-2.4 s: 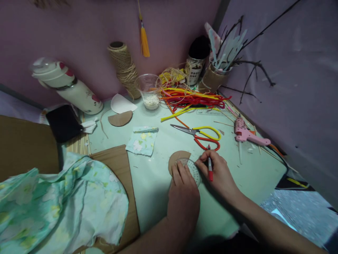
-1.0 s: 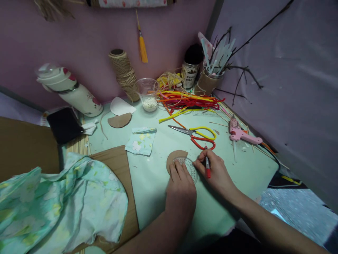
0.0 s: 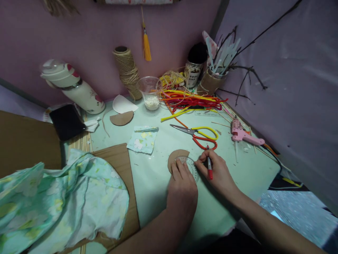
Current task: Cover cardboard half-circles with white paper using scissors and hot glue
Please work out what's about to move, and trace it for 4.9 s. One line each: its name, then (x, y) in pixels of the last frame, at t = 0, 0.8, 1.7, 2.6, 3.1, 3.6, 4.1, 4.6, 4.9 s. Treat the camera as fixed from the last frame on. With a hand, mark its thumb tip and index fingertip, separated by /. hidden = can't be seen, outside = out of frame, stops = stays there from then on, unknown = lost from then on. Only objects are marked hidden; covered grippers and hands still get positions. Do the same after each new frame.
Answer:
red and silver pen: (209, 163) (211, 165) (223, 158) (189, 144) (188, 144) (192, 143) (203, 146) (208, 147) (189, 142)
clear plastic protractor: (188, 169) (188, 169) (188, 169) (189, 170) (190, 171) (189, 170) (189, 170) (188, 170) (200, 191)
left hand: (184, 176)/(185, 163) (185, 176)/(185, 163) (184, 175)/(185, 163) (185, 176)/(184, 162) (186, 177)/(185, 162) (184, 176)/(184, 162) (184, 179)/(185, 164) (183, 177)/(184, 163) (200, 201)/(197, 186)
right hand: (197, 161)/(201, 161) (199, 161)/(203, 161) (211, 149)/(206, 145) (178, 146)/(183, 151) (177, 146)/(183, 151) (181, 145)/(186, 150) (192, 146)/(196, 153) (199, 142)/(193, 143) (181, 141)/(178, 142)

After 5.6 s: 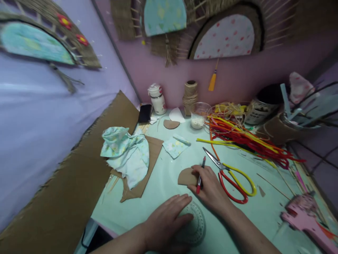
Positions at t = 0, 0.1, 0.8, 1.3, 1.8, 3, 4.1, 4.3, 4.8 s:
red and silver pen: (201, 176) (201, 175) (200, 175) (201, 177) (200, 176) (219, 172) (216, 172) (222, 172) (222, 172)
clear plastic protractor: (192, 222) (192, 224) (191, 217) (187, 226) (183, 220) (169, 182) (163, 179) stops
left hand: (185, 253)/(193, 217) outside/(192, 214) (188, 225)/(193, 208) outside/(193, 210) (187, 243)/(189, 208) (173, 186)/(163, 168) (166, 181)/(158, 169) stops
right hand: (192, 184)/(190, 171) (191, 182)/(191, 168) (190, 181)/(190, 168) (189, 182)/(191, 169) (189, 183)/(190, 169) (209, 166)/(207, 165) (205, 166)/(205, 166) (211, 165)/(211, 166) (212, 166)/(212, 167)

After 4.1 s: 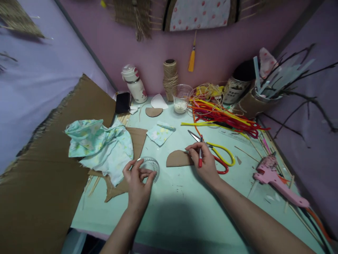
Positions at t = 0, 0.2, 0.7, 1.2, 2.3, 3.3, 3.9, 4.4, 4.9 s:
red and silver pen: (201, 152) (206, 151) (206, 151) (205, 151) (200, 152) (198, 152) (202, 152) (202, 157) (237, 143)
clear plastic protractor: (149, 169) (150, 169) (150, 169) (154, 167) (144, 122) (169, 111) (172, 107) stops
small pale floral fabric square: (160, 134) (160, 134) (160, 134) (160, 134) (160, 134) (160, 134) (162, 132) (185, 144) (216, 134)
small pale floral fabric square: hidden hidden hidden hidden hidden hidden hidden (181, 157) (154, 139)
left hand: (153, 170)/(144, 160) (153, 170)/(143, 161) (153, 170)/(143, 161) (156, 168)/(148, 157) (142, 124)/(140, 114) (161, 127)/(172, 124) (158, 125)/(159, 123) (186, 147)/(189, 147) (150, 133)/(151, 128)
right hand: (191, 148)/(190, 148) (196, 146)/(196, 147) (197, 146)/(197, 147) (196, 146)/(196, 148) (191, 149)/(191, 151) (190, 149)/(189, 151) (192, 149)/(191, 149) (187, 156)/(193, 150) (225, 133)/(233, 133)

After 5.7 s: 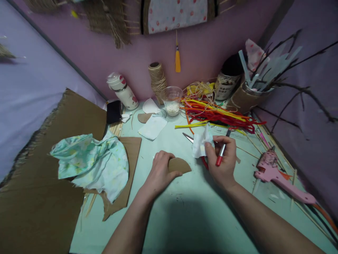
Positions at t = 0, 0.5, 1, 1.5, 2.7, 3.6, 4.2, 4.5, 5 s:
red and silver pen: (223, 148) (219, 156) (196, 170) (212, 184) (186, 178) (189, 149) stops
larger cardboard half-circle: (178, 166) (152, 153) (130, 150) (163, 172) (167, 178) (172, 180) (174, 178) (174, 179) (166, 176)
small pale floral fabric square: (203, 142) (195, 151) (165, 170) (170, 189) (170, 189) (170, 189) (178, 187) (176, 188) (167, 188)
red and yellow scissors: (201, 152) (201, 152) (201, 152) (201, 152) (201, 152) (201, 152) (205, 151) (210, 159) (221, 193)
left hand: (180, 172)/(175, 160) (150, 150)/(150, 148) (132, 149)/(131, 147) (163, 162)/(167, 158) (165, 188)/(173, 165) (172, 175)/(169, 164) (173, 176)/(168, 168) (175, 181)/(170, 171) (172, 179)/(175, 167)
right hand: (207, 144)/(214, 141) (202, 151)/(211, 149) (180, 166)/(185, 161) (197, 181)/(201, 172) (177, 185)/(174, 173) (193, 150)/(185, 147) (216, 160)/(217, 158) (222, 169)/(223, 167) (218, 206)/(221, 198)

